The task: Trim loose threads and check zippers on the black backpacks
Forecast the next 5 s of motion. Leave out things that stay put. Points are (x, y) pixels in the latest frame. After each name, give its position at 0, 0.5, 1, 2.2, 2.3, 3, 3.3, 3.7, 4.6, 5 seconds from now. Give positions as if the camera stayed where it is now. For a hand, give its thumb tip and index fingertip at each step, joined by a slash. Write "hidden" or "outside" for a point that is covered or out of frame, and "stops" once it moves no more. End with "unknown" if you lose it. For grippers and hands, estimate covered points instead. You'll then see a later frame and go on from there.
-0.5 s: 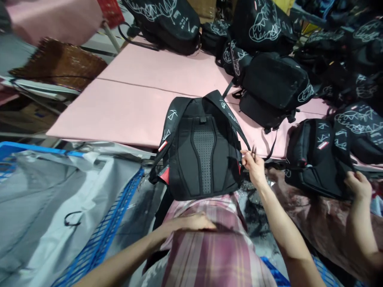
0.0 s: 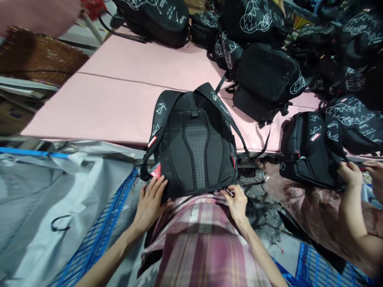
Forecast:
black backpack with white graphics: (195, 146) (204, 145) (209, 143) (201, 154) (201, 153) (201, 150) (198, 152) (199, 150) (195, 142) (200, 139)
small thread snips: (230, 192) (225, 196) (254, 180) (243, 172) (243, 172) (243, 172) (242, 172) (222, 141) (235, 113) (238, 100)
left hand: (171, 195)/(170, 180) (182, 190)/(179, 173) (177, 177)/(179, 170) (182, 160)/(188, 161) (180, 160)/(186, 161) (168, 148)/(172, 148) (169, 148)/(171, 153) (156, 130)/(156, 136) (135, 102)/(136, 95) unknown
right hand: (225, 191)/(227, 190) (223, 195)/(218, 192) (238, 176)/(236, 175) (239, 171)/(243, 166) (238, 171)/(242, 167) (237, 170)/(241, 167) (239, 171)/(242, 167) (225, 142)/(221, 139) (228, 112)/(229, 108) (231, 99)/(229, 105)

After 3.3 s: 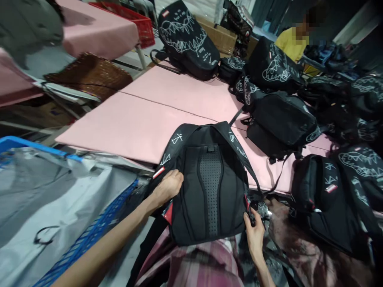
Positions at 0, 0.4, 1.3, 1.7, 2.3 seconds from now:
black backpack with white graphics: (209, 187) (212, 188) (210, 180) (212, 171) (210, 174)
small thread snips: (251, 218) (235, 179) (252, 154) (255, 140) (253, 142)
left hand: (182, 179)/(182, 184) (177, 165)/(175, 168) (165, 134)/(167, 128) unknown
right hand: (248, 216)/(251, 211) (238, 181)/(234, 176) (245, 152)/(246, 147) (248, 138)/(245, 142) (248, 142)/(245, 145)

